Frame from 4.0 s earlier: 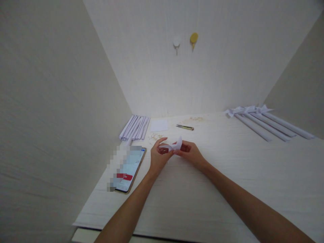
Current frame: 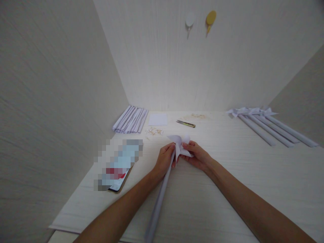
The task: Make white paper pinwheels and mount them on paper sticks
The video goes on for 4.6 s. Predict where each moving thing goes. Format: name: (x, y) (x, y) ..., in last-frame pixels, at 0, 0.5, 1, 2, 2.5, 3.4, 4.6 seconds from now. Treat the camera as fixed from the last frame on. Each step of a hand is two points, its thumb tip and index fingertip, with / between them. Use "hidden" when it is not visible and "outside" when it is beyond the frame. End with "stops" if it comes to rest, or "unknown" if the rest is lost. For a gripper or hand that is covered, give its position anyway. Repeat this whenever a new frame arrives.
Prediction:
left hand: (176, 144)/(177, 154) (176, 143)/(179, 154) (177, 144)/(178, 155) (176, 146)/(178, 156) (175, 147)/(177, 156) (176, 142)/(180, 145) (175, 143)/(180, 145)
right hand: (181, 145)/(180, 147) (181, 146)/(180, 147) (180, 146)/(179, 149) (178, 147)/(178, 150) (177, 147)/(177, 150) (179, 146)/(175, 142) (178, 146)/(176, 147)

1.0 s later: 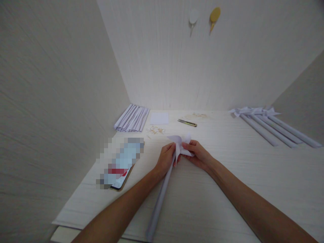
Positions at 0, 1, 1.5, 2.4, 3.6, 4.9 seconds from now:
rolled white paper stick: (163, 194) (162, 196) (163, 195) (167, 191) (167, 192) (161, 183)
left hand: (178, 143)/(179, 154) (177, 145)/(179, 155) (177, 146)/(179, 155) (177, 141)/(182, 144) (177, 142)/(181, 144) (168, 136)/(172, 141)
right hand: (181, 145)/(181, 148) (179, 146)/(179, 149) (179, 146)/(178, 149) (180, 145)/(177, 141) (180, 145)/(177, 146) unknown

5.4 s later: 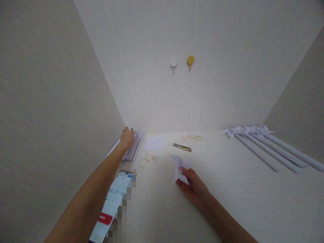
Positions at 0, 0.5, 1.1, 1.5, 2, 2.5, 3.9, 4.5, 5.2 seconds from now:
white paper pinwheel head: (181, 169) (180, 171) (188, 168) (190, 165) (191, 163) (189, 162) (185, 162) (185, 160) (144, 148)
rolled white paper stick: hidden (136, 143) (170, 218) (168, 219) (169, 220) (169, 222) (169, 227) (170, 225) (152, 192)
left hand: (138, 133)/(138, 131) (142, 141)/(141, 140) (179, 199)/(177, 177) (181, 203)/(180, 177) (182, 204)/(182, 178) (183, 206)/(183, 180) (184, 207)/(183, 180) (182, 205)/(182, 180) (161, 176)/(155, 161)
right hand: (181, 168)/(182, 171) (180, 168)/(183, 169) (186, 164)/(186, 165) (190, 161)/(191, 163) (191, 160)/(191, 162) (189, 160)/(191, 162) (188, 160)/(187, 160) (193, 158)/(187, 158) (161, 189)/(169, 193)

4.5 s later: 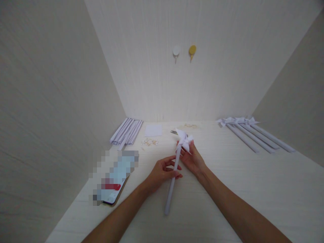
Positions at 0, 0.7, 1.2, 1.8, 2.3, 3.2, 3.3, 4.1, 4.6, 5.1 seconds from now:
white paper pinwheel head: (184, 140) (151, 129) (177, 113) (265, 119) (260, 126) (263, 128) stops
rolled white paper stick: (173, 178) (149, 161) (185, 145) (288, 139) (283, 141) hidden hidden (289, 128) stops
left hand: (180, 173)/(180, 157) (163, 153)/(157, 143) (162, 151)/(159, 145) (163, 153)/(162, 148) (166, 154)/(165, 151) (165, 157)/(165, 155) (158, 151)/(159, 147) (126, 133)/(124, 133) (148, 131)/(148, 130) (159, 133)/(153, 130)
right hand: (190, 139)/(185, 141) (162, 164)/(169, 167) (187, 154)/(191, 154) (293, 150)/(289, 152) (293, 156)/(287, 158) (173, 153)/(174, 150) (170, 155)/(171, 153) stops

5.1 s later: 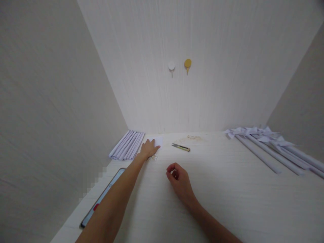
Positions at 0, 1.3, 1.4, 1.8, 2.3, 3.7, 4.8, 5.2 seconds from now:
square white paper sheet: (155, 143) (156, 143) (156, 142) (155, 127) (168, 178) (166, 175) (172, 187) (168, 181)
left hand: (159, 146)/(154, 142) (152, 145)/(151, 148) (151, 145)/(152, 148) (153, 134)/(154, 136) (162, 183)/(164, 180) (164, 179)/(164, 164) (173, 183)/(175, 187) (170, 178)/(171, 187)
right hand: (168, 173)/(168, 173) (168, 174)/(167, 174) (168, 174)/(167, 174) (168, 173)/(168, 173) (182, 180)/(180, 160) (175, 192)/(175, 194) (178, 183)/(180, 189) (176, 185)/(177, 192)

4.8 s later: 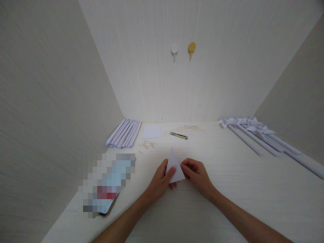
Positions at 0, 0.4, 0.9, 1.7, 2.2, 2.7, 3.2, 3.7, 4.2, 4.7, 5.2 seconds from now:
square white paper sheet: (175, 169) (171, 164) (169, 164) (170, 163) (171, 163) (176, 160) (177, 159) (177, 161) (174, 166) (172, 170) (170, 179)
left hand: (176, 166)/(176, 169) (172, 161)/(172, 169) (171, 161)/(172, 167) (172, 162)/(171, 169) (173, 163)/(172, 169) (173, 163)/(170, 172) (172, 164)/(168, 173) (171, 165)/(171, 176) (172, 165)/(172, 175) (172, 166)/(174, 170) (170, 162)/(170, 167)
right hand: (180, 166)/(181, 171) (178, 167)/(179, 173) (176, 171)/(174, 164) (175, 173)/(174, 175) (174, 174)/(179, 181) (181, 163)/(183, 172) (183, 161)/(185, 170) (182, 163)/(185, 172) (181, 166)/(183, 175) (178, 170)/(182, 180) (176, 176)/(184, 186)

